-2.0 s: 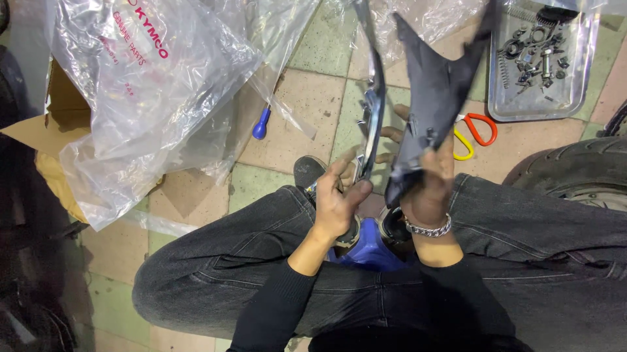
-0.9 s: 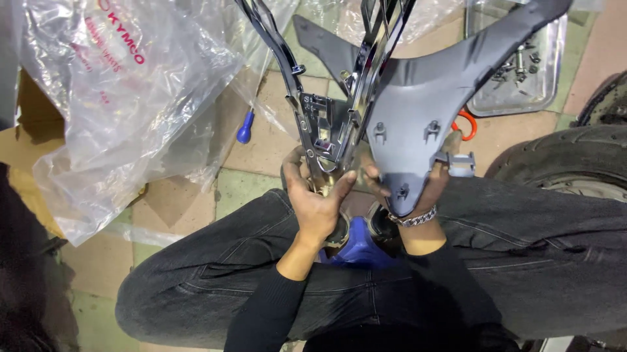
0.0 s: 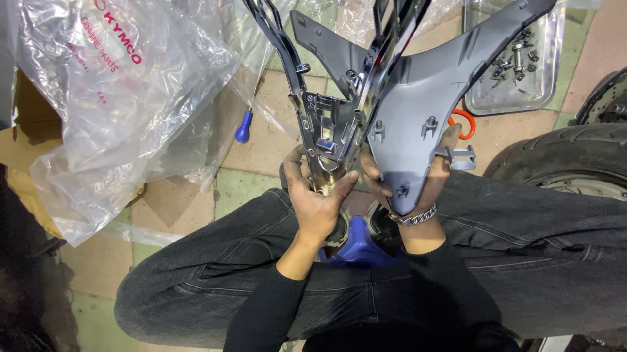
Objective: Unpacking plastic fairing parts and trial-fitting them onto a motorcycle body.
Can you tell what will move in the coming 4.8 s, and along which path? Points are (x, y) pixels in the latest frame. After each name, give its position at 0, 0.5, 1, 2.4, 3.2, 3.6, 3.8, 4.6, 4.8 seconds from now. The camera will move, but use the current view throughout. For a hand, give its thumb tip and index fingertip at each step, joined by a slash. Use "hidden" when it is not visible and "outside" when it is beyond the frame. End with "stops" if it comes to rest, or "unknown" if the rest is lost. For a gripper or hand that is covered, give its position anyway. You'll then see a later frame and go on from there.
chrome V-shaped fairing trim: (328, 115) (309, 111) (308, 109) (295, 124) (293, 120) (296, 120) (298, 120) (329, 126) (356, 131)
black Y-shaped fairing panel: (411, 112) (408, 106) (405, 106) (403, 107) (403, 105) (402, 106) (404, 108) (431, 100) (430, 93)
left hand: (355, 174)/(312, 147) (334, 173)/(306, 143) (330, 173)/(313, 143) (353, 178)/(350, 148) (352, 172)/(349, 144) (354, 172)/(351, 144) (355, 171)/(352, 148) (370, 175)/(365, 173) (377, 188)/(371, 190)
right hand: (462, 132)/(382, 149) (464, 128)/(377, 111) (462, 130)/(380, 107) (461, 132)/(372, 116) (462, 132)/(382, 107) (463, 133)/(380, 111) (460, 132)/(383, 109) (407, 167)/(423, 106) (397, 157)/(447, 105)

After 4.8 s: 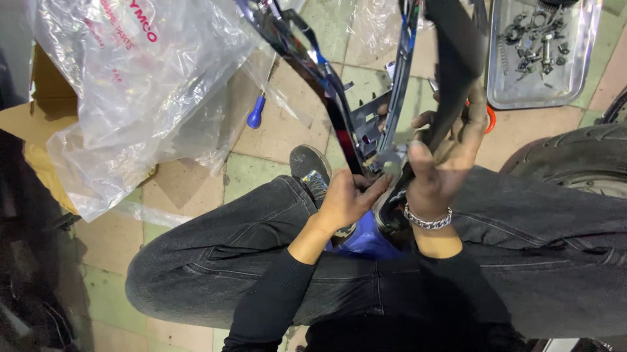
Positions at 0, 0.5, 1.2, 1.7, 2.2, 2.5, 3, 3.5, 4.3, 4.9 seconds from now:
chrome V-shaped fairing trim: (370, 117) (377, 120) (338, 103) (338, 101) (331, 98) (329, 98) (330, 99) (332, 99) (334, 101) (368, 109)
black Y-shaped fairing panel: (454, 78) (437, 77) (394, 80) (390, 81) (381, 79) (381, 78) (380, 82) (382, 82) (382, 85) (453, 91)
left hand: (389, 178)/(383, 180) (392, 188)/(389, 186) (383, 193)/(391, 180) (383, 194)/(390, 184) (389, 191)/(385, 190) (398, 201)/(386, 188) (391, 183)/(383, 188) (392, 183)/(386, 183) (395, 185)/(387, 184) (403, 198)/(389, 181)
right hand: (414, 145)/(470, 91) (400, 142)/(472, 94) (404, 139)/(457, 80) (400, 139)/(445, 77) (399, 141)/(442, 77) (400, 140)/(443, 76) (406, 136)/(436, 81) (403, 141)/(431, 80) (406, 137)/(427, 80) (447, 121)/(428, 99)

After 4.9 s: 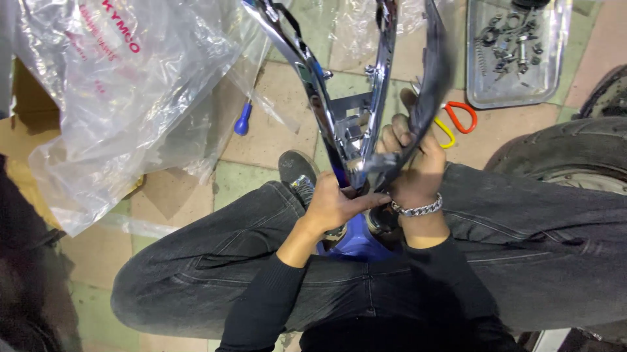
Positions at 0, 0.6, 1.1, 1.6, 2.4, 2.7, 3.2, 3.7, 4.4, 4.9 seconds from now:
chrome V-shaped fairing trim: (350, 112) (348, 112) (346, 114) (331, 113) (324, 119) (334, 123) (338, 124) (348, 119) (373, 101) (351, 105)
black Y-shaped fairing panel: (429, 93) (475, 126) (474, 127) (475, 126) (448, 90) (440, 89) (440, 90) (417, 90) (441, 76) (406, 82)
left hand: (387, 199)/(373, 183) (388, 201)/(371, 184) (387, 200)/(367, 188) (379, 184)/(371, 156) (375, 181)/(371, 158) (378, 181)/(372, 160) (378, 181)/(374, 161) (373, 182)/(368, 177) (375, 182)/(367, 173) (368, 181)/(361, 171)
right hand: (425, 122)/(407, 101) (434, 133)/(408, 112) (425, 130)/(405, 115) (446, 133)/(414, 121) (460, 121)/(417, 122) (457, 120)/(421, 124) (454, 121)/(424, 123) (437, 118)/(436, 84) (447, 113)/(447, 78) (426, 114)/(417, 87)

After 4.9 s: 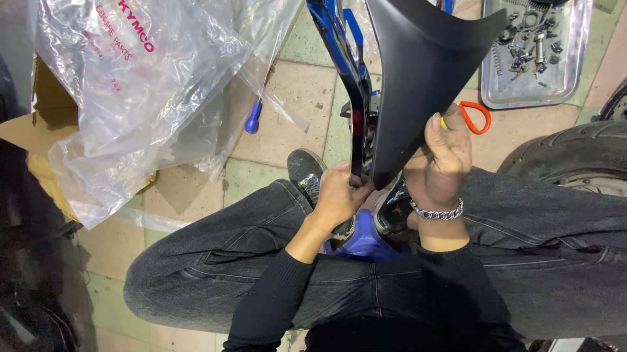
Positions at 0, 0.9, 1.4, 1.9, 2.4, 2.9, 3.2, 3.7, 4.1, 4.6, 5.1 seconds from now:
chrome V-shaped fairing trim: (361, 106) (325, 118) (375, 137) (390, 154) (393, 156) (382, 152) (375, 148) (366, 142) (361, 160) (341, 151) (339, 162)
black Y-shaped fairing panel: (416, 83) (383, 92) (407, 65) (428, 85) (431, 92) (419, 91) (414, 87) (408, 92) (387, 98) (418, 98) (432, 94)
left hand: (376, 182)/(370, 171) (371, 180)/(365, 179) (346, 179)/(345, 120) (381, 200)/(347, 130) (394, 207)/(345, 133) (387, 196)/(329, 130) (386, 190)/(326, 129) (383, 189)/(370, 137) (377, 194)/(347, 136) (334, 196)/(334, 132) (328, 200)/(344, 143)
right hand: (436, 115)/(428, 88) (409, 126)/(408, 93) (406, 138)/(393, 123) (469, 124)/(393, 90) (435, 128)/(380, 88) (448, 138)/(429, 133) (445, 133)/(427, 125) (409, 146)/(404, 130) (418, 140)/(403, 134) (423, 129)/(416, 91) (411, 137)/(442, 90)

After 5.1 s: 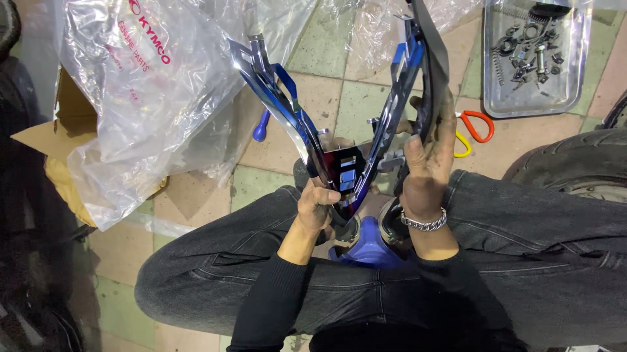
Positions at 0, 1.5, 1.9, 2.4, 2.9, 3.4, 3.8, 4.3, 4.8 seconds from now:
chrome V-shaped fairing trim: (345, 164) (325, 139) (339, 140) (316, 137) (307, 136) (328, 135) stops
black Y-shaped fairing panel: (433, 98) (446, 95) (386, 113) (357, 118) (345, 121) (366, 111) (411, 89) stops
left hand: (334, 200)/(350, 146) (344, 170)/(338, 172) (358, 166)/(355, 163) (350, 163)/(340, 151) (345, 173)/(336, 156) (351, 163)/(344, 148) (348, 160)/(340, 145) stops
right hand: (413, 139)/(444, 95) (450, 131)/(439, 97) (362, 155)/(423, 95) (341, 163)/(396, 112) (330, 175)/(383, 120) (349, 160)/(396, 112) (395, 144)/(419, 100) (398, 144)/(416, 102) (399, 143)/(414, 104)

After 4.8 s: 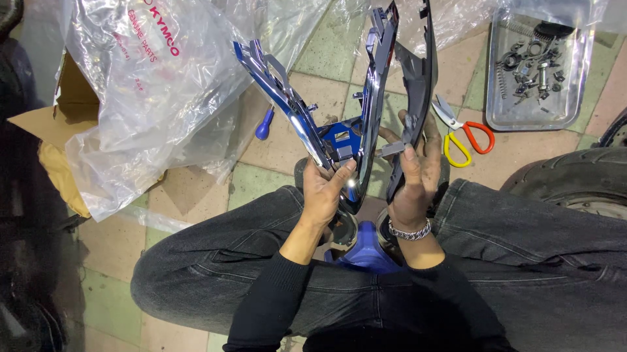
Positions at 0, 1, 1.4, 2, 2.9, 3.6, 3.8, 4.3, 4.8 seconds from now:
chrome V-shaped fairing trim: (340, 138) (340, 138) (340, 138) (340, 138) (333, 139) (329, 138) (331, 136) (331, 114) (376, 29)
black Y-shaped fairing panel: (419, 98) (417, 98) (417, 98) (417, 98) (381, 109) (369, 106) (371, 104) (369, 77) outside
left hand: (352, 163)/(343, 146) (351, 163)/(344, 146) (352, 163)/(343, 147) (352, 163)/(343, 147) (348, 162)/(338, 145) (347, 161)/(337, 146) (348, 161)/(339, 147) (338, 131)/(333, 119) (411, 66)/(393, 56)
right hand: (407, 149)/(423, 111) (407, 147)/(420, 113) (407, 148)/(422, 112) (408, 148)/(422, 112) (372, 155)/(427, 104) (374, 151)/(409, 107) (376, 152)/(410, 107) (375, 124)/(406, 76) (476, 52)/outside

